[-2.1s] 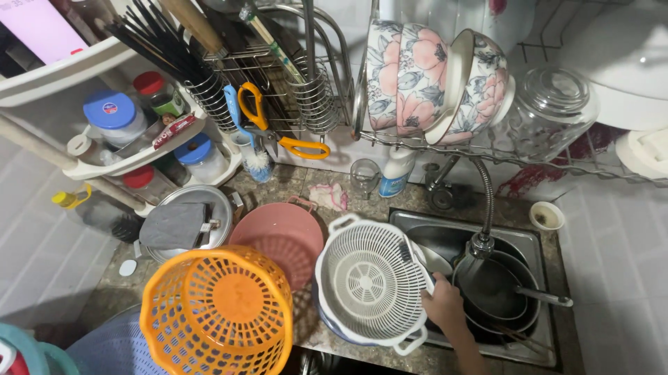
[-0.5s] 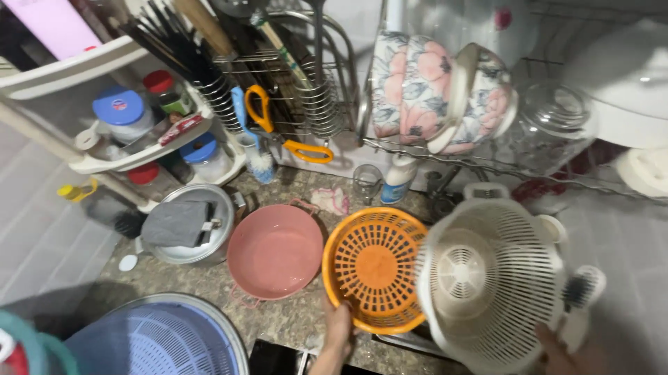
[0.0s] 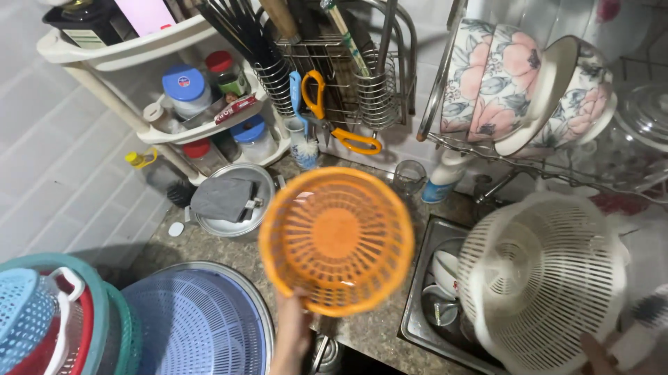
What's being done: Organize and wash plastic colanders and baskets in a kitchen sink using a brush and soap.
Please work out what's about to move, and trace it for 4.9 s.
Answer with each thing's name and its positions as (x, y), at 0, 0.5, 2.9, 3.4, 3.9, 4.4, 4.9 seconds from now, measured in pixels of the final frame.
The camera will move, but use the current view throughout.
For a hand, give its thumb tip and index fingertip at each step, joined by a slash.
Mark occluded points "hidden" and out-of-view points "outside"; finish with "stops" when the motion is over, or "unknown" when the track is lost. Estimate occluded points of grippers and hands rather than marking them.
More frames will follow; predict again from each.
orange plastic basket: (336, 240) (303, 232) (411, 239) stops
white two-handled colander: (543, 283) (491, 275) (380, 250) stops
light blue plastic colander: (19, 316) (19, 316) (19, 316) (19, 316) (19, 316) (34, 280) (291, 204)
white and blue scrub brush: (639, 331) (580, 299) (319, 311) outside outside outside hidden
left hand: (308, 292)/(293, 270) (264, 273)/(256, 273) (329, 340)/(327, 328) outside outside outside unknown
right hand: (573, 334)/(585, 321) (539, 320)/(549, 316) unknown

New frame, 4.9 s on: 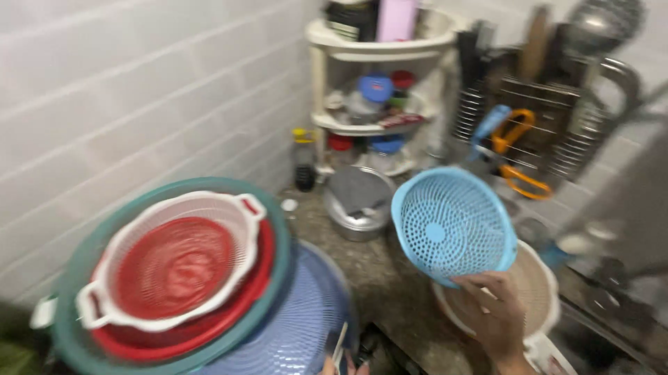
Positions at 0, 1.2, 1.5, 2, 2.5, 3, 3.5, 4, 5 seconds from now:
light blue plastic colander: (453, 226) (463, 309) stops
right hand: (465, 293)/(459, 279) outside outside outside (650, 373)/outside (664, 330)/outside (660, 331)/(659, 323) outside outside

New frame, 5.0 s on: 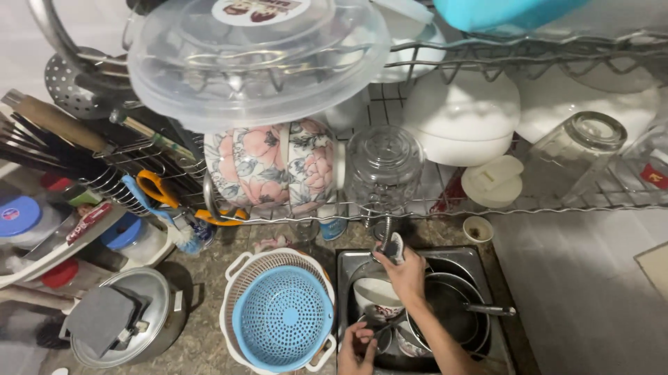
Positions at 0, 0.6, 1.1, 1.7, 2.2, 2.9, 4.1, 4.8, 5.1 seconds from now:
light blue plastic colander: (283, 317) (283, 317) (284, 312) (267, 306) (328, 290) (406, 271) (410, 281) (406, 276) (405, 276)
white and blue scrub brush: (394, 248) (429, 290) (356, 337) (392, 335) (491, 327) (469, 296) (410, 281) (416, 270) (396, 276)
left hand: (375, 341)/(365, 323) (374, 362)/(368, 342) (240, 326)/(226, 304) (216, 310)/(209, 293) unknown
right hand: (374, 253)/(382, 244) (403, 288)/(414, 277) (346, 349)/(349, 342) (379, 344)/(378, 340) (477, 325)/(465, 333) (460, 309)/(466, 305) (414, 291)/(401, 272) (420, 284)/(401, 269) (411, 290)/(396, 274)

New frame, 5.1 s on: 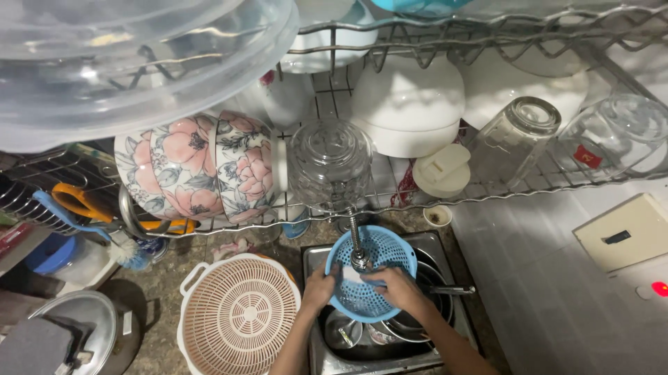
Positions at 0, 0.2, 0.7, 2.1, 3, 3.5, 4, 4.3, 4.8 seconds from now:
light blue plastic colander: (372, 273) (367, 265) (379, 240) (359, 258) (362, 265) (354, 267) (347, 269) (347, 268) (347, 284)
white and blue scrub brush: (361, 276) (372, 272) (362, 274) (368, 286) (360, 300) (378, 268) (370, 275) (353, 302) (367, 283)
left hand: (335, 265)/(332, 256) (334, 271)/(333, 264) (345, 260)/(344, 248) (334, 281)/(320, 262) (333, 285)/(318, 266) (324, 287)/(310, 265) (317, 288)/(303, 264) (314, 289)/(301, 266) (317, 300)/(303, 275)
right hand: (377, 289)/(360, 275) (367, 279)/(362, 266) (375, 278)/(376, 281) (368, 291)/(365, 281) (365, 305)/(363, 297) (382, 278)/(377, 264) (372, 288)/(368, 276) (358, 307)/(353, 295) (373, 293)/(366, 281)

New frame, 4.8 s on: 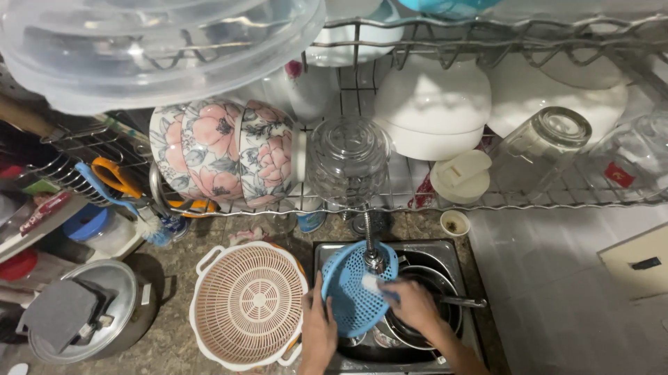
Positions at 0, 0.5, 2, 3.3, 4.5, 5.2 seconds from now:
light blue plastic colander: (359, 288) (357, 299) (406, 309) (384, 257) (384, 263) (388, 259)
white and blue scrub brush: (379, 289) (380, 284) (445, 281) (404, 278) (402, 276) (377, 290)
left hand: (328, 300)/(316, 273) (329, 328)/(313, 284) (381, 337)/(367, 320) (372, 293)/(375, 290) (366, 299)/(365, 282) (371, 299)/(373, 285)
right hand: (384, 299)/(379, 286) (387, 301)/(379, 287) (441, 290)/(450, 276) (407, 286)/(415, 278) (394, 283)/(401, 277) (379, 295)/(385, 285)

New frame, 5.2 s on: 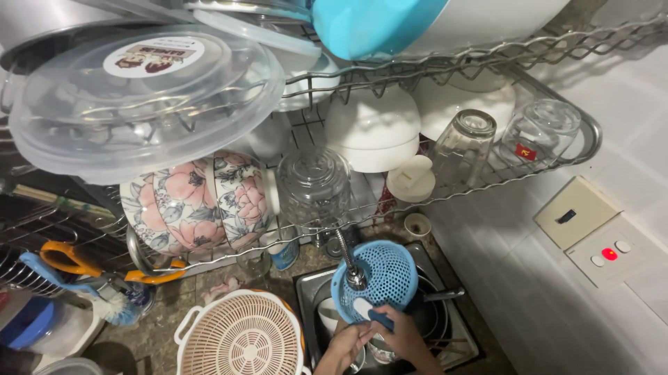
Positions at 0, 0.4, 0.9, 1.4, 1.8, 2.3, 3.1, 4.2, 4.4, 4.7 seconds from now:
white and blue scrub brush: (373, 315) (394, 295) (400, 279) (390, 297) (390, 298) (367, 320) (390, 307) (363, 319) (387, 306) (365, 318)
left hand: (369, 325)/(367, 311) (374, 330)/(368, 311) (329, 288)/(332, 292) (341, 306)/(332, 288) (343, 308)/(339, 299) (354, 313)/(351, 306) (358, 308)/(367, 305) (351, 317)/(345, 306) (342, 321)/(338, 308) (342, 317)/(334, 300)
right hand: (376, 319)/(379, 307) (393, 304)/(397, 290) (402, 288)/(403, 275) (388, 307)/(393, 294) (388, 304)/(389, 294) (368, 325)/(366, 319) (389, 314)/(400, 307) (370, 323)/(369, 327) (387, 312)/(390, 317) (368, 325)/(371, 328)

